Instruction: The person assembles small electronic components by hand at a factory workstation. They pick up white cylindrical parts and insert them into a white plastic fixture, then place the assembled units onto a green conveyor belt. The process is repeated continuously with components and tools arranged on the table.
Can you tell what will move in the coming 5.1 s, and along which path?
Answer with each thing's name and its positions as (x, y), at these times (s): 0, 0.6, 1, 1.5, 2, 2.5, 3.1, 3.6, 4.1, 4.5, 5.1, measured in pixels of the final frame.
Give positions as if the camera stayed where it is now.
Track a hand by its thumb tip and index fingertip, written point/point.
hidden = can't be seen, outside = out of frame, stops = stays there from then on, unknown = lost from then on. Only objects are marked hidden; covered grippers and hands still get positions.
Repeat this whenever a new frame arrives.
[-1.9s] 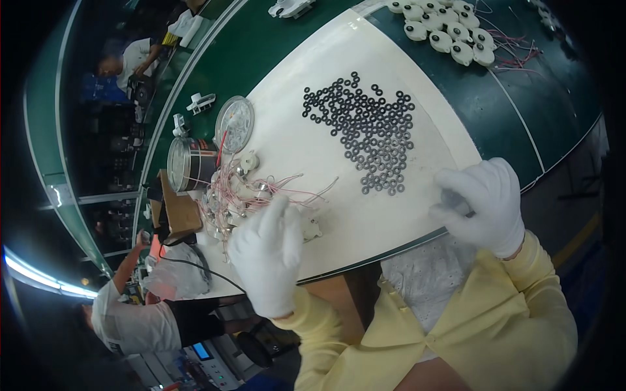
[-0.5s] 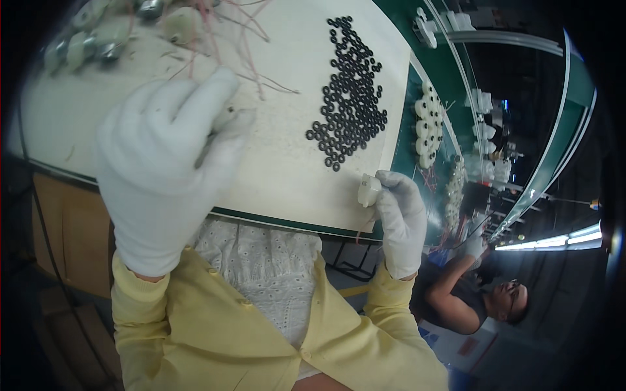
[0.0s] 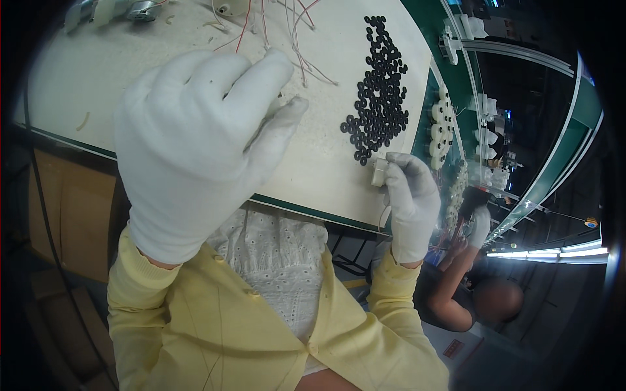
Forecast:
white geared motor with wires: (380, 172) (367, 178) (367, 202) (378, 191) (441, 190) (442, 154) (449, 155) stops
white geared motor with wires: (271, 106) (272, 107) (259, 108) (241, 105) (227, 104) (201, 105) (327, 222) (371, 238) (396, 247) hidden hidden
white geared motor with wires: hidden hidden hidden hidden hidden hidden hidden outside outside outside (348, 72)
left hand: (268, 102)/(277, 68) (264, 105)/(273, 69) (256, 102)/(269, 66) (244, 106)/(265, 60) (224, 115)/(244, 62) (200, 112)/(217, 59) (315, 201)/(362, 167) (370, 254)/(398, 221) (408, 198)/(458, 152) outside outside
right hand: (386, 171)/(385, 157) (363, 177)/(374, 172) (356, 202)/(367, 195) (407, 182)/(417, 170) (429, 186)/(442, 173) (437, 159)/(445, 144) (321, 266)/(378, 180) (414, 242)/(358, 172) (416, 251)/(388, 233) (431, 255)/(391, 286) (422, 265)/(382, 303)

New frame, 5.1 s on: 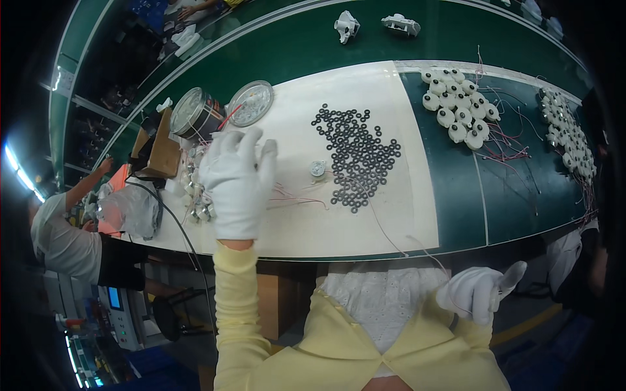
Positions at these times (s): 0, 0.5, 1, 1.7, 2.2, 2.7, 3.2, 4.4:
white geared motor with wires: hidden hidden (534, 285) (458, 202) (455, 221) (451, 200) (425, 199) (409, 181)
white geared motor with wires: (318, 170) (306, 167) (146, 232) (285, 222) (288, 223) stops
left hand: (276, 143)/(264, 136) (311, 157)/(306, 157) (130, 245)/(127, 219) (293, 222)/(292, 203) stops
right hand: (523, 260)/(480, 324) (527, 265)/(475, 325) (566, 271)/(522, 292) (444, 202)/(465, 195) (445, 222)/(460, 178) (426, 214)/(450, 190) (408, 212)/(422, 191) (409, 186)/(407, 169)

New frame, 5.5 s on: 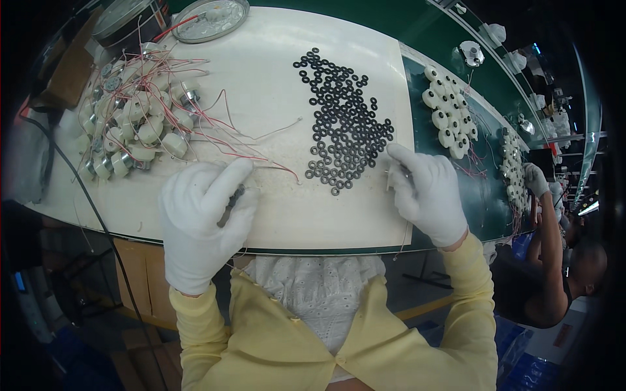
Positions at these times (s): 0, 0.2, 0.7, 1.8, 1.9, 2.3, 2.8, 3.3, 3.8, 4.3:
white geared motor with wires: (395, 173) (395, 169) (393, 167) (384, 190) (387, 197) (385, 196) (388, 190) (411, 180) (457, 175) (470, 153)
white geared motor with wires: (240, 193) (239, 194) (241, 194) (240, 193) (239, 193) (236, 193) (237, 191) (233, 192) (225, 193) (226, 193)
left hand: (244, 191)/(247, 165) (245, 190)/(248, 165) (243, 193)/(247, 164) (246, 190)/(247, 166) (246, 191)/(248, 166) (243, 192)/(245, 165) (236, 189)/(243, 163) (234, 191)/(240, 163) (229, 191)/(232, 164) (229, 191)/(233, 164)
right hand: (396, 176)/(392, 152) (395, 168)/(392, 152) (392, 164)/(389, 152) (382, 199)/(385, 176) (384, 206)/(387, 184) (382, 206)/(387, 184) (385, 189)/(386, 175) (439, 173)/(443, 157) (439, 174)/(451, 160) (468, 152)/(471, 140)

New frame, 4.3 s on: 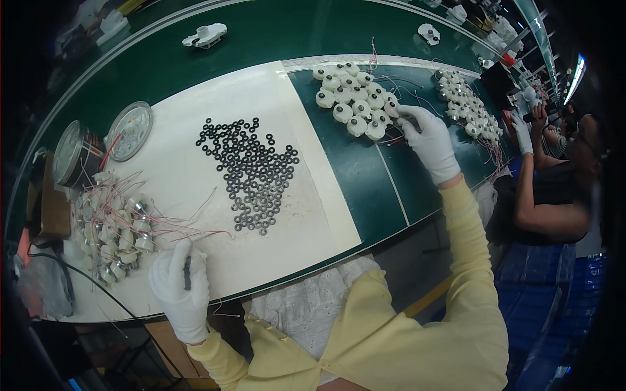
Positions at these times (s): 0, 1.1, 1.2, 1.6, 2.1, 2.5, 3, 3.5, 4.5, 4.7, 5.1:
white geared motor with wires: (193, 263) (194, 263) (187, 269) (246, 249) (333, 216) (335, 188) (327, 204) (324, 202) (282, 220) (280, 222) (309, 224)
white geared motor with wires: hidden hidden hidden hidden hidden (153, 191) (183, 219) (199, 227) (224, 265) stops
left hand: (196, 260)/(187, 241) (192, 263)/(183, 244) (186, 268)/(172, 253) (323, 266)/(330, 255) (150, 184)/(141, 169) (153, 186)/(147, 176) (163, 209)/(155, 195) (201, 223)/(188, 208) (224, 258)/(207, 242) stops
right hand: (401, 120)/(398, 107) (458, 146)/(459, 127) (488, 176)/(491, 162) (362, 283)/(342, 218) (328, 233)/(323, 199) (334, 203)/(337, 181) (326, 204)/(320, 194) (322, 204)/(317, 196) (292, 228)/(278, 216) (293, 226)/(285, 219) (324, 226)/(324, 220)

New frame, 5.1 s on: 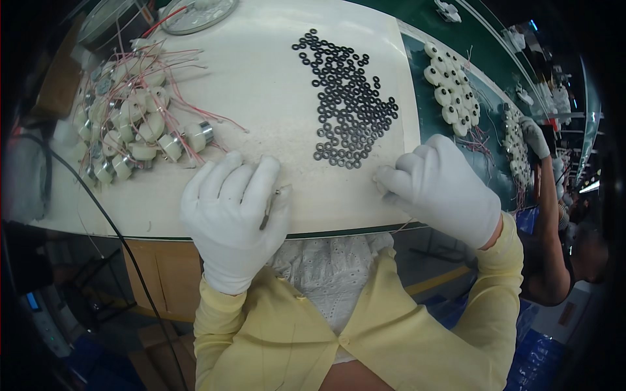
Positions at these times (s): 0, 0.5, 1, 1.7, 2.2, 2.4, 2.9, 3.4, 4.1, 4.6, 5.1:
white geared motor with wires: (383, 183) (379, 170) (431, 159) (462, 141) (468, 138) stops
white geared motor with wires: (273, 198) (257, 197) (245, 189) (236, 189) (318, 200) (352, 204) (424, 214) (416, 168) (403, 161) (376, 159) (382, 190)
white geared motor with wires: (200, 136) (200, 136) (200, 136) (200, 136) (200, 136) (200, 136) (200, 135) (245, 169) (254, 181) (260, 185) (260, 192)
left hand: (272, 189)/(271, 158) (258, 183)/(262, 157) (253, 176)/(249, 151) (250, 176)/(243, 168) (220, 234)/(213, 214) (345, 342)/(336, 301) (212, 128)/(191, 109) (259, 174)/(246, 143) (266, 175)/(255, 151) (265, 176)/(257, 158) (266, 179)/(260, 157)
right hand: (396, 191)/(402, 185) (398, 177)/(395, 163) (452, 189)/(449, 178) (458, 156)/(463, 142) (482, 165)/(489, 147) (463, 244)/(467, 196) (441, 170)/(406, 197) (410, 161)/(424, 147) (409, 155)/(398, 139) (371, 161)/(376, 146) (375, 191)/(388, 183)

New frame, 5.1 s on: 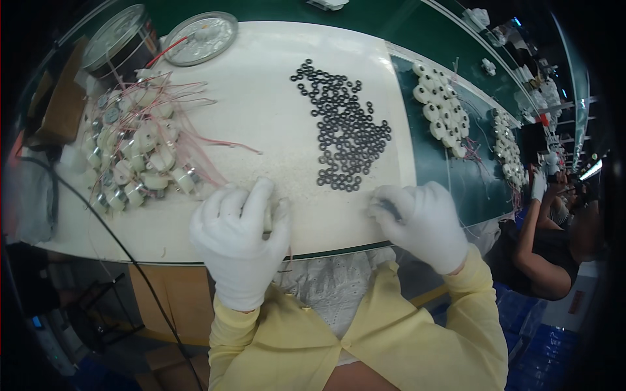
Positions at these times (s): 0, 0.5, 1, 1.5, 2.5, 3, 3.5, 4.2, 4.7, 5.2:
white geared motor with wires: (381, 207) (399, 180) (417, 180) (459, 145) (468, 145) stops
white geared motor with wires: (269, 217) (264, 215) (256, 211) (250, 209) (338, 217) (382, 221) (416, 240) (399, 197) (407, 190) (390, 188)
white geared motor with wires: hidden hidden hidden hidden hidden hidden (167, 95) (208, 106) stops
white geared motor with wires: (185, 179) (185, 179) (185, 179) (185, 179) (185, 179) (185, 179) (185, 179) (203, 210) (232, 211) (263, 213)
left hand: (273, 205)/(267, 185) (269, 205)/(263, 183) (261, 201)/(255, 182) (258, 201)/(251, 183) (378, 230)/(383, 215) (161, 86)/(142, 67) (184, 100)/(169, 91) (179, 218)/(173, 210) (231, 207)/(232, 195) (264, 220)/(256, 198)
right hand: (375, 209)/(386, 201) (410, 165)/(417, 163) (408, 179)/(422, 162) (460, 152)/(462, 135) (420, 185)/(321, 203) (414, 167)/(362, 188) (427, 263)/(383, 216) (404, 203)/(403, 176) (406, 200)/(405, 178) (393, 194)/(382, 175)

